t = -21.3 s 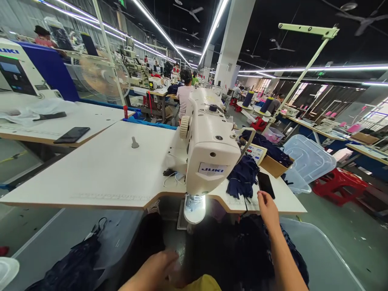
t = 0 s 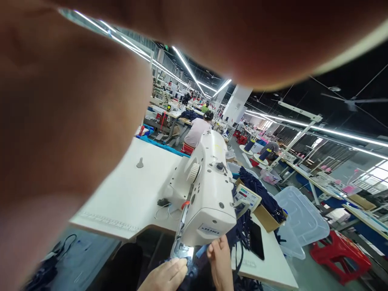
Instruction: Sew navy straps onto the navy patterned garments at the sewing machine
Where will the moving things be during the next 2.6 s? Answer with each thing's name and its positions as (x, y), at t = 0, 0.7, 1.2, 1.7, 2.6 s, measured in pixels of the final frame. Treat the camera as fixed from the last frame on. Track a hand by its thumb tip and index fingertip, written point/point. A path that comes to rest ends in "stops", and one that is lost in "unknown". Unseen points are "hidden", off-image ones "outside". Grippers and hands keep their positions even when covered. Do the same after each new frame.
navy patterned garment: (190, 274) (179, 276) (184, 284) (185, 287) hidden
navy strap: (202, 251) (185, 253) (186, 262) (187, 258) hidden
left hand: (176, 277)/(189, 269) (170, 285)/(183, 271) outside/(184, 284) outside/(186, 276) (180, 290)/(196, 269)
right hand: (215, 233)/(215, 230) (195, 242)/(194, 238) (190, 246)/(194, 235) (190, 245)/(193, 234) (195, 240)/(195, 230)

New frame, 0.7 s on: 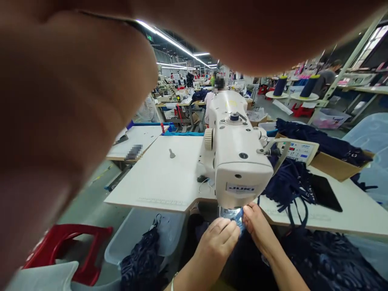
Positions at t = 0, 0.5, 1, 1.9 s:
navy patterned garment: (241, 232) (246, 238) (248, 240) hidden
left hand: (235, 239)/(242, 229) (235, 250)/(246, 238) (236, 245)/(246, 232) (244, 243)/(253, 226)

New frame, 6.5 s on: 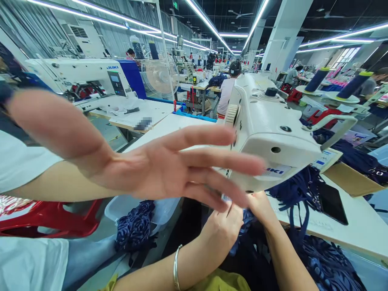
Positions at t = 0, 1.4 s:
navy patterned garment: (246, 232) (243, 216)

